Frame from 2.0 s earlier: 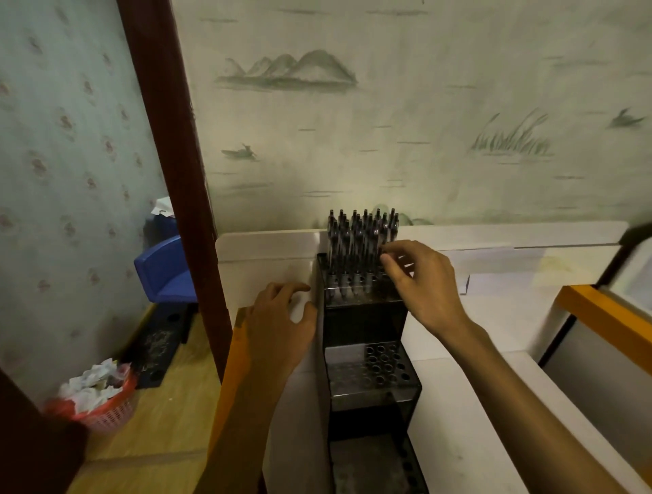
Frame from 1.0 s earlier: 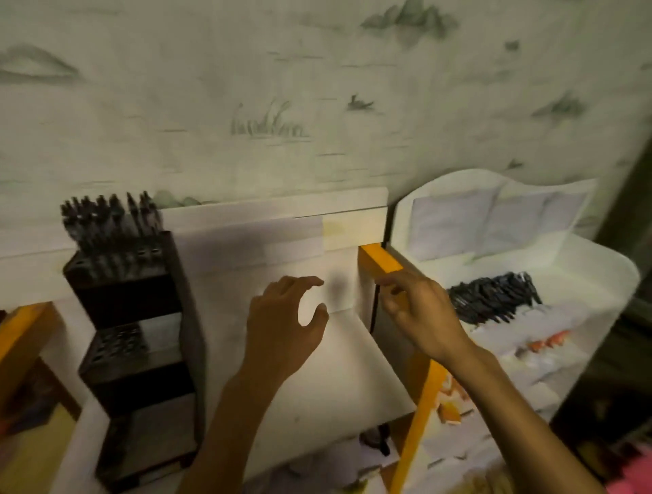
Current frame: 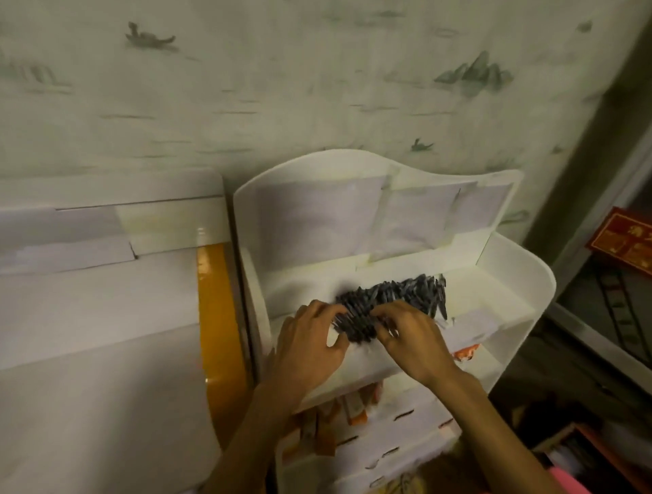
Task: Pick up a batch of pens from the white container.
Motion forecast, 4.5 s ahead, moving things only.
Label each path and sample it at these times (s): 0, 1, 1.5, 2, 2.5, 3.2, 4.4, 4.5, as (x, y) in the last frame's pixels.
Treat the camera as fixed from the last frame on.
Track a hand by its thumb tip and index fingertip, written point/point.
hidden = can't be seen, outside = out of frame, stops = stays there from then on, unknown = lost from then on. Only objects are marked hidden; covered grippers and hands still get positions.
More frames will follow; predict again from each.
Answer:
bunch of black pens: hidden (338, 321) (336, 319) (331, 318) (330, 313) (339, 313) (312, 309) (311, 308)
left hand: (345, 332)/(347, 305) (348, 314)/(332, 326) (349, 315)/(326, 326) (348, 318)/(331, 327) (338, 316)/(334, 323) (354, 313)/(340, 323) (327, 310)/(327, 317) (326, 307)/(328, 315)
right hand: (379, 326)/(370, 314) (376, 297)/(370, 294) (381, 297)/(374, 295) (386, 296)/(380, 294) (385, 295)/(378, 293) (388, 298)/(380, 295) (380, 294)/(372, 286) (380, 293)/(372, 285)

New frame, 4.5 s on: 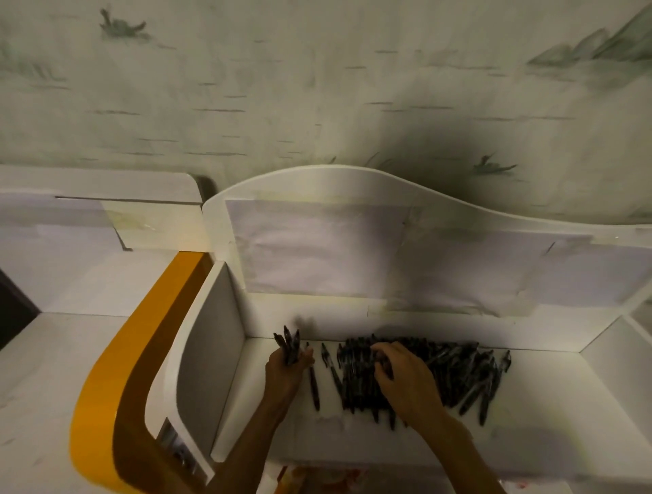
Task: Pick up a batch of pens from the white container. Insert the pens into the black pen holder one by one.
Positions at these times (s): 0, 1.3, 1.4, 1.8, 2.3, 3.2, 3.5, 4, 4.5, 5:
bunch of black pens: (289, 347) (143, 335) (78, 347) outside outside outside outside outside outside outside
left hand: (309, 351)/(305, 363) (175, 348)/(161, 377) (107, 365)/(91, 403) outside outside outside outside outside outside outside
right hand: (376, 361)/(370, 345) (235, 330)/(227, 308) (190, 335)/(181, 311) outside outside outside outside outside outside outside

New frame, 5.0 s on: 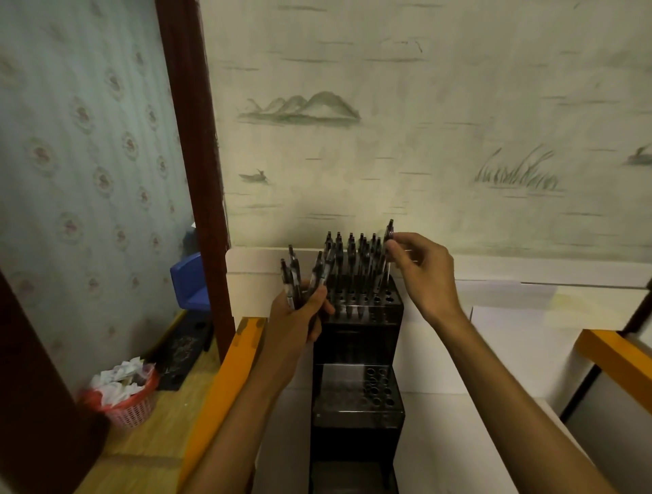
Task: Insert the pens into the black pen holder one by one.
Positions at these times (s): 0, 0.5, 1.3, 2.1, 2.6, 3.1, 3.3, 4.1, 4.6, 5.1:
bunch of black pens: (305, 279) (307, 278) (322, 279) (305, 274) (296, 275) (297, 273) (299, 278) (289, 281) (271, 283) (270, 277)
black click pen: hidden hidden (356, 267) (401, 243) (398, 254) (394, 264) (393, 267) hidden hidden hidden
black click pen: hidden hidden hidden hidden hidden hidden hidden (329, 270) (345, 247) (331, 254)
left hand: (321, 287)/(326, 297) (325, 284)/(331, 296) (340, 283)/(351, 289) (316, 286)/(322, 291) (309, 281)/(320, 280) (309, 283)/(321, 296) (312, 286)/(324, 288) (318, 290)/(322, 288) (291, 291)/(303, 299) (285, 283)/(286, 302)
right hand: (389, 243)/(387, 235) (381, 262)/(380, 259) (364, 268)/(358, 262) (408, 234)/(405, 227) (404, 243)/(401, 238) (396, 259)/(393, 255) (393, 267)/(389, 265) (332, 266)/(329, 263) (349, 240)/(349, 233) (332, 250)/(332, 240)

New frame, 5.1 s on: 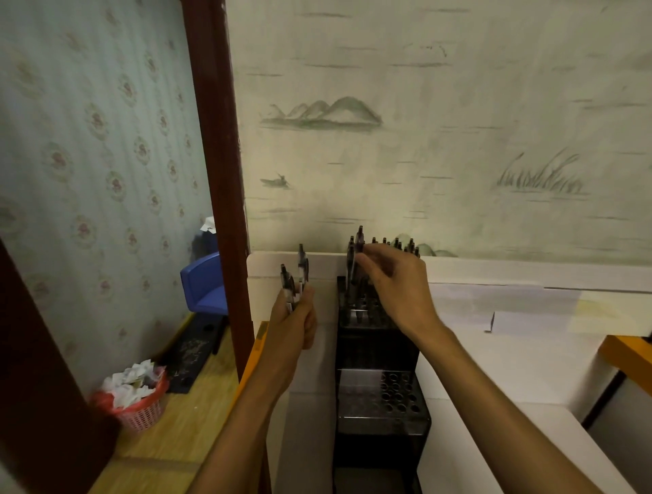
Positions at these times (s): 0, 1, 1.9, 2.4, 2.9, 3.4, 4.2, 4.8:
bunch of black pens: (295, 281) (313, 289) hidden hidden hidden hidden hidden hidden
black click pen: hidden (340, 267) (386, 249) (374, 259) (369, 278) hidden hidden hidden
black click pen: hidden hidden (302, 290) (312, 279) (318, 275) (347, 281) (395, 257) (386, 259)
left hand: (310, 287)/(311, 306) (330, 287)/(341, 299) (319, 293)/(323, 312) (314, 297)/(326, 308) (313, 292)/(326, 298) (335, 293)/(355, 299) (337, 307)/(337, 300) (344, 311)/(342, 299)
right hand: (358, 255)/(357, 244) (365, 271)/(359, 268) (393, 244)/(389, 237) (378, 252)/(376, 242) (367, 277)/(366, 264) (368, 278)/(364, 273) (403, 244)/(399, 239) (392, 248)/(388, 239)

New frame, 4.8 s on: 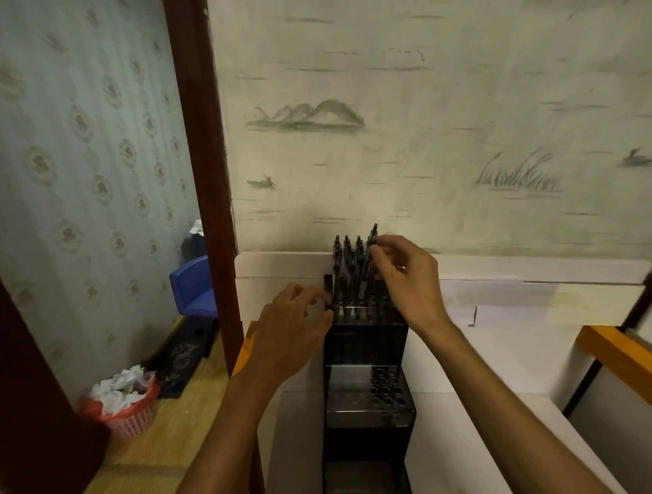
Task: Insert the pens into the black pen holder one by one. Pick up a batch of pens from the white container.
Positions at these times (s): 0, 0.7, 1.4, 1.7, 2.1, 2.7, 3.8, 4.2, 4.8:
black click pen: (370, 257) (363, 284) hidden hidden hidden hidden hidden hidden hidden
left hand: (330, 308)/(328, 297) (333, 323)/(330, 308) (530, 400)/(521, 366) outside outside outside outside outside outside
right hand: (375, 246)/(371, 238) (368, 285)/(367, 276) (549, 388)/(542, 368) outside outside outside outside outside outside

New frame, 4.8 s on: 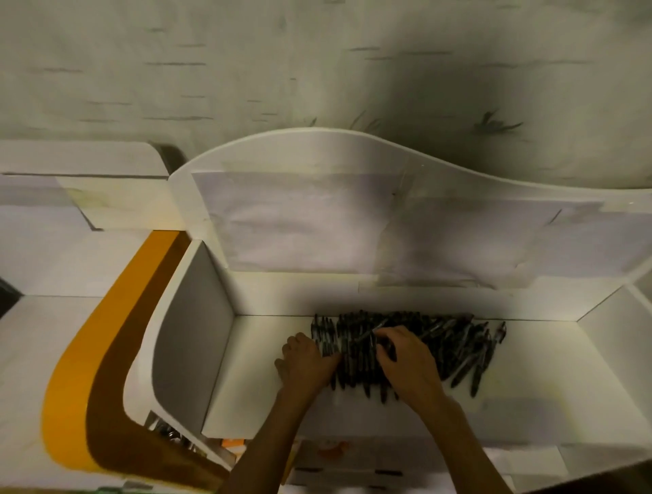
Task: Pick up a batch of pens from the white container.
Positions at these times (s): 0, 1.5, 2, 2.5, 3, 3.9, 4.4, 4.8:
bunch of black pens: (325, 341) (319, 325) (303, 320) (298, 305) (299, 322) (297, 314) (303, 313) (256, 319)
left hand: (343, 349)/(305, 339) (327, 351)/(323, 340) (334, 320)/(326, 320) (323, 300)/(318, 312) (318, 322)/(313, 336) (314, 313)/(315, 340) (331, 313)/(322, 338) (282, 310)/(280, 334)
right hand: (377, 341)/(375, 329) (373, 337)/(371, 324) (367, 333)/(364, 321) (370, 333)/(367, 321) (374, 333)/(371, 321) (374, 338)/(369, 327) (365, 333)/(359, 323) (325, 325)/(320, 312)

